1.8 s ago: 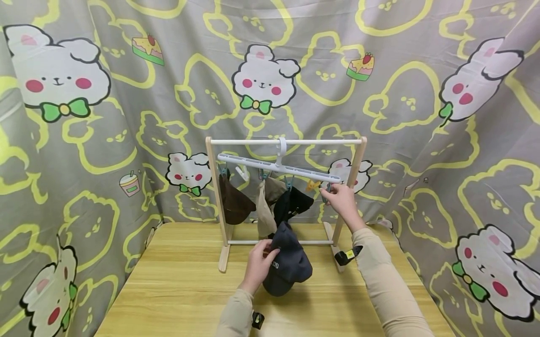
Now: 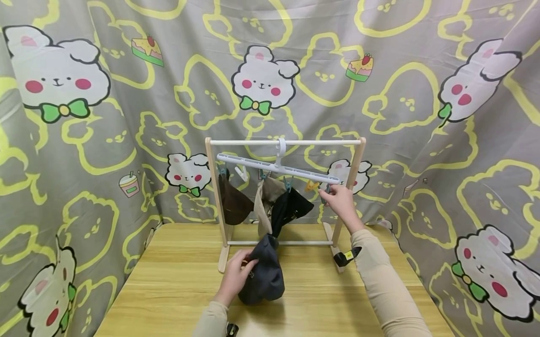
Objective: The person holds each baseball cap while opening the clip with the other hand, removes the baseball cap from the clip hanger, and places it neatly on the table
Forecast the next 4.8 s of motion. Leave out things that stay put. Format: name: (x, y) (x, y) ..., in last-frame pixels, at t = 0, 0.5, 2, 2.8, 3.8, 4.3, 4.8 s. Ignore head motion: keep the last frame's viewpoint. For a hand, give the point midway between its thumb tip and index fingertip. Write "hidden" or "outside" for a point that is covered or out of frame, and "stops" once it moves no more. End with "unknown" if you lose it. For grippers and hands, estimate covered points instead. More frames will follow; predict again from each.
navy baseball cap: (263, 273) (258, 275) (247, 277) (236, 274) (221, 273) (210, 272) (201, 272)
left hand: (258, 259) (253, 261) (240, 263) (228, 261) (212, 259) (203, 258) (193, 258)

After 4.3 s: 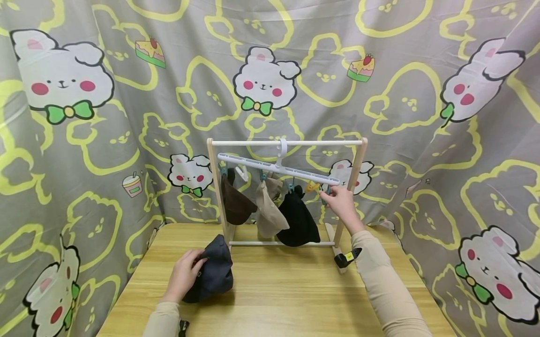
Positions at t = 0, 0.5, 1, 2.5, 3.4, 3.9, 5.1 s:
navy baseball cap: (212, 271) (203, 271) (191, 271) (170, 279) stops
left hand: (204, 258) (195, 258) (185, 257) (167, 267) (167, 271) (171, 273) (181, 274)

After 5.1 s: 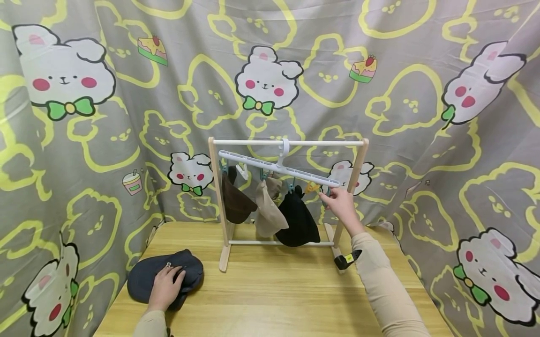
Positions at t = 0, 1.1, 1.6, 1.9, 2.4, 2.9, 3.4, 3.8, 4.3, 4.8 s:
left hand: (180, 273) (182, 270) (187, 268) (191, 266) (198, 267) (203, 267) (209, 265) (215, 262) (225, 255) (238, 247)

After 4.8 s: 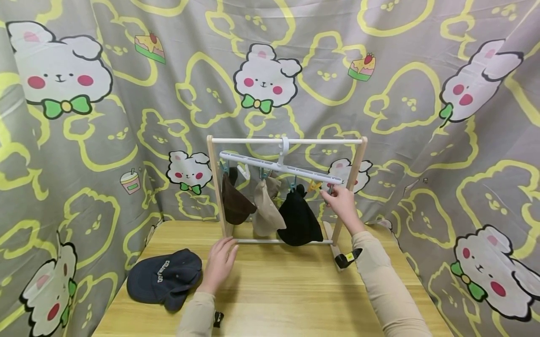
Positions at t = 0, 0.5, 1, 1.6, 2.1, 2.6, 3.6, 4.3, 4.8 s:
left hand: (238, 246) (246, 240) (255, 233) (266, 227) (273, 224) (278, 221) (291, 215) (296, 213) (298, 212)

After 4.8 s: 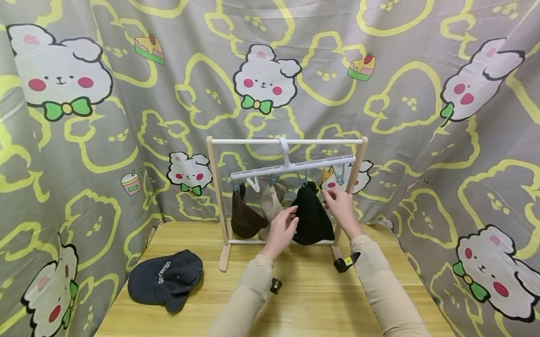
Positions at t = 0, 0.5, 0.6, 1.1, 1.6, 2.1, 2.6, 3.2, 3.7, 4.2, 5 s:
right hand: (324, 193) (321, 189) (321, 188) (318, 184) (314, 180) (307, 177) (302, 179) (299, 182) (298, 184) stops

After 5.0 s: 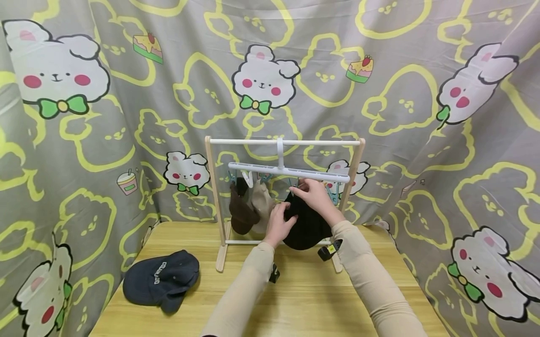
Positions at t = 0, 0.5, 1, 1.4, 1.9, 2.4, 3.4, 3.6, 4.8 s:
black baseball cap: (305, 223) (298, 223) (298, 228) (296, 233) (296, 236) (296, 236) (294, 236) (295, 236) (291, 238)
left hand: (295, 210) (290, 210) (290, 212) (288, 214) (287, 214) (288, 214) (288, 215) (288, 215) (283, 220)

